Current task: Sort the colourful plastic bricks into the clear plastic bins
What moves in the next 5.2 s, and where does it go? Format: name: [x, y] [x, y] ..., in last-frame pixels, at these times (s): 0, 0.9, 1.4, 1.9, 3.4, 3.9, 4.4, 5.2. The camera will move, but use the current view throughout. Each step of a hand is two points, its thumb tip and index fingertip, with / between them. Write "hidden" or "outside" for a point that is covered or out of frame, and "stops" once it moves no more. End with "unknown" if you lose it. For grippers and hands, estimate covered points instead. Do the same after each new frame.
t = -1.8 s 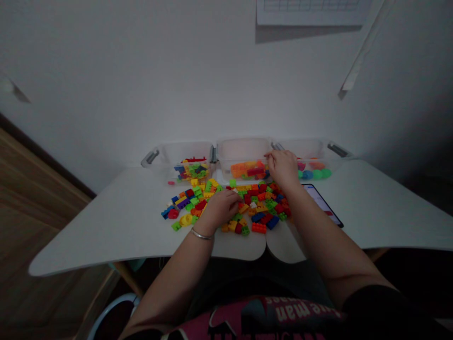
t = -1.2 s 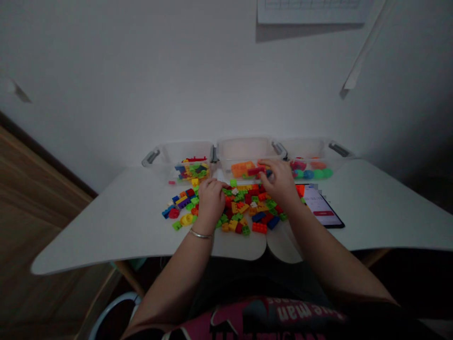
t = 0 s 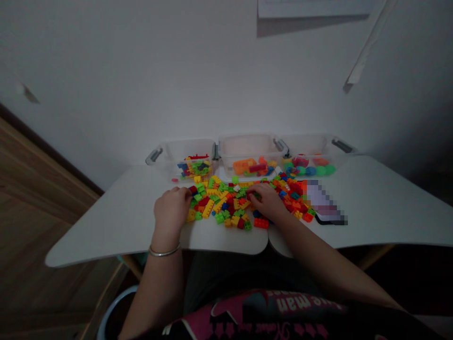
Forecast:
yellow rounded brick: [190, 215] [190, 215] [190, 215] [190, 215] [190, 215] [191, 209] [192, 201] [191, 193]
left hand: [189, 196]/[188, 197] [192, 202]/[193, 202] [192, 199]/[193, 203] [197, 169]/[197, 169] [197, 193]/[195, 192] [191, 211]/[191, 206] [191, 204]/[195, 198] [194, 195]/[195, 187]

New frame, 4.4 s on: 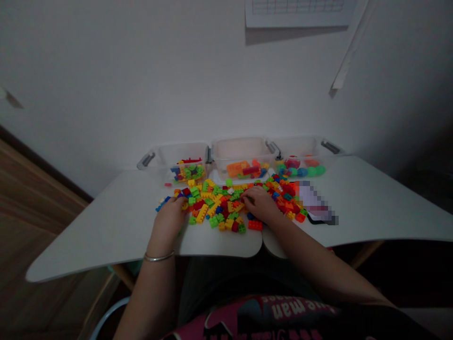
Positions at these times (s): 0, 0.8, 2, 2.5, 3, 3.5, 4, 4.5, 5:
yellow rounded brick: [185, 206] [183, 198] [189, 152] [195, 160] [200, 168] stops
small red brick: hidden hidden hidden hidden hidden hidden hidden [182, 198] [186, 165]
left hand: [184, 209]/[188, 203] [187, 201]/[187, 192] [195, 154]/[190, 148] [200, 158]/[200, 160] [197, 158]/[200, 152] [187, 201]/[187, 199] [189, 207]/[188, 202] [183, 201]/[185, 201] [188, 168]/[192, 163]

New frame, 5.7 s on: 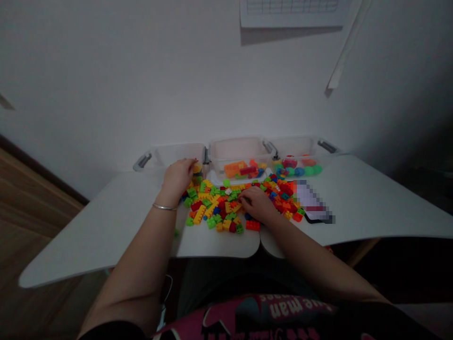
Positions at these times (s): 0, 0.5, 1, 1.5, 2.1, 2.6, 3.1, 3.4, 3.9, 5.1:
small yellow brick: hidden hidden hidden hidden hidden hidden hidden [195, 195] [191, 166] hidden
left hand: [193, 167]/[197, 162] [193, 179]/[200, 176] [187, 195]/[194, 189] [188, 194]/[191, 188] [189, 196]/[192, 192] [192, 200]/[194, 199] [195, 198]/[194, 200] [194, 198]/[195, 199] [191, 167]/[192, 163] [201, 190]/[202, 183]

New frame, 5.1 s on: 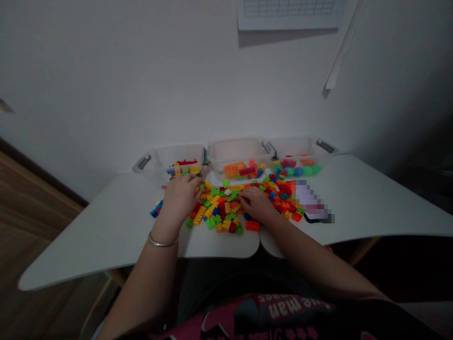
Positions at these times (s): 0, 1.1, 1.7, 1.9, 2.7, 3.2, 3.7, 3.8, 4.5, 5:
small blue piece: hidden hidden hidden hidden [239, 196] [243, 192] [269, 176] [281, 168] hidden hidden
left hand: [201, 190]/[202, 184] [204, 215]/[200, 216] [201, 214]/[200, 213] [200, 211]/[200, 210] [236, 197]/[235, 200] [197, 192]/[198, 193] [203, 195]/[205, 193] [206, 197]/[206, 190] [205, 199]/[207, 199] [205, 200]/[208, 198]
right hand: [239, 198]/[239, 203] [239, 198]/[238, 202] [238, 198]/[238, 202] [239, 198]/[238, 203] [239, 200]/[235, 196] [242, 195]/[239, 191] [263, 175]/[262, 172] [274, 167]/[274, 165] [292, 155]/[286, 152] [281, 159]/[279, 153]

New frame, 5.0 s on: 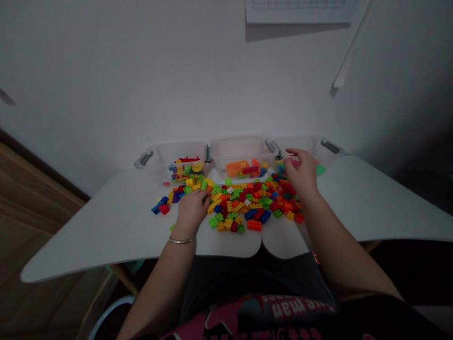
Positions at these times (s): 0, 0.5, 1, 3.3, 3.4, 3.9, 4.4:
left hand: [208, 198]/[210, 196] [207, 198]/[209, 196] [205, 197]/[207, 196] [187, 160]/[186, 159] [185, 160]/[183, 161] [185, 162]/[184, 159] [198, 185]/[197, 187]
right hand: [287, 159]/[285, 152] [223, 209]/[215, 203] [220, 211]/[213, 205] [224, 207]/[219, 206] [224, 207]/[219, 206] [223, 206]/[218, 206] [219, 208]/[216, 207]

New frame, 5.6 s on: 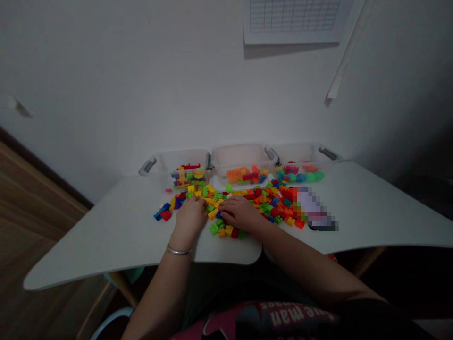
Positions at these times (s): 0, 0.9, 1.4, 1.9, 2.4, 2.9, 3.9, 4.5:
lime green brick: hidden [195, 182] [186, 164] hidden hidden hidden hidden hidden
left hand: [204, 210]/[205, 207] [197, 185]/[194, 179] [191, 165]/[189, 162] [194, 169]/[194, 169] [212, 191]/[212, 186] [214, 197]/[214, 195] [224, 201]/[228, 197] [223, 202]/[227, 200]
right hand: [221, 214]/[218, 213] [221, 215]/[219, 213] [222, 214]/[220, 212] [223, 213]/[220, 212] [227, 210]/[223, 208] [237, 201]/[231, 201] [277, 194]/[273, 192] [269, 193]/[271, 196]

